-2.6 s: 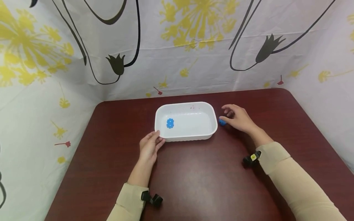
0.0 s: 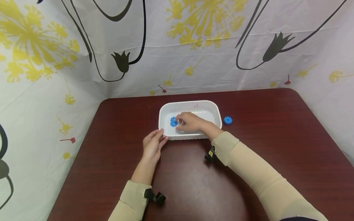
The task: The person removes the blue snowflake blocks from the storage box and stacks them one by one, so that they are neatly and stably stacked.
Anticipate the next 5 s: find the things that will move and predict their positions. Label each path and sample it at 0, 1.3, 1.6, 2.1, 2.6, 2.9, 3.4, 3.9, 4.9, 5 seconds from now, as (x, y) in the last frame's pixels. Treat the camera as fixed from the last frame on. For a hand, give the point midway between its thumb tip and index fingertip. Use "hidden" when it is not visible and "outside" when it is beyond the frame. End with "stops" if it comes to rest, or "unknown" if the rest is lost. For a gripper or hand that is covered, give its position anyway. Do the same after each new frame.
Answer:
blue snowflake block: (174, 124) (177, 125) (178, 127) (178, 126) (178, 123) (182, 121) (188, 116) (196, 112) (211, 108) (213, 108)
right hand: (179, 125) (180, 126) (182, 128) (180, 127) (180, 124) (183, 122) (190, 118) (197, 114) (213, 109) (215, 109)

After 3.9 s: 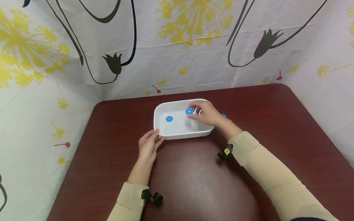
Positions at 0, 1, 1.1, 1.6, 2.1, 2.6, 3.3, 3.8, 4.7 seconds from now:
blue snowflake block: (190, 111) (205, 106) (207, 106) (213, 105) (219, 107) (222, 111) (223, 115) stops
right hand: (191, 113) (207, 108) (209, 107) (215, 106) (221, 108) (225, 112) (225, 116) (225, 117) (218, 104)

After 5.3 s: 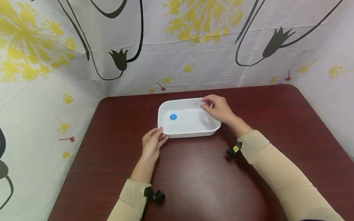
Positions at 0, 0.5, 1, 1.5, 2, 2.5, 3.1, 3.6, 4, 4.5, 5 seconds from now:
blue snowflake block: (173, 117) (173, 117) (173, 117) (173, 117) (178, 121) (179, 123) (183, 121) (185, 115) (190, 112) (195, 111) (203, 109)
right hand: (204, 104) (190, 109) (181, 113) (177, 120) (181, 123) (182, 123) (186, 123) (187, 116) (192, 114) (197, 113) (205, 111)

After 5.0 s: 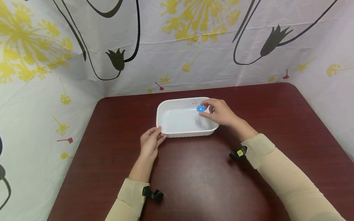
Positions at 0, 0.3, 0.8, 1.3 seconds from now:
blue snowflake block: (201, 109) (207, 106) (217, 105) (224, 109)
right hand: (203, 111) (209, 108) (220, 106) (227, 110)

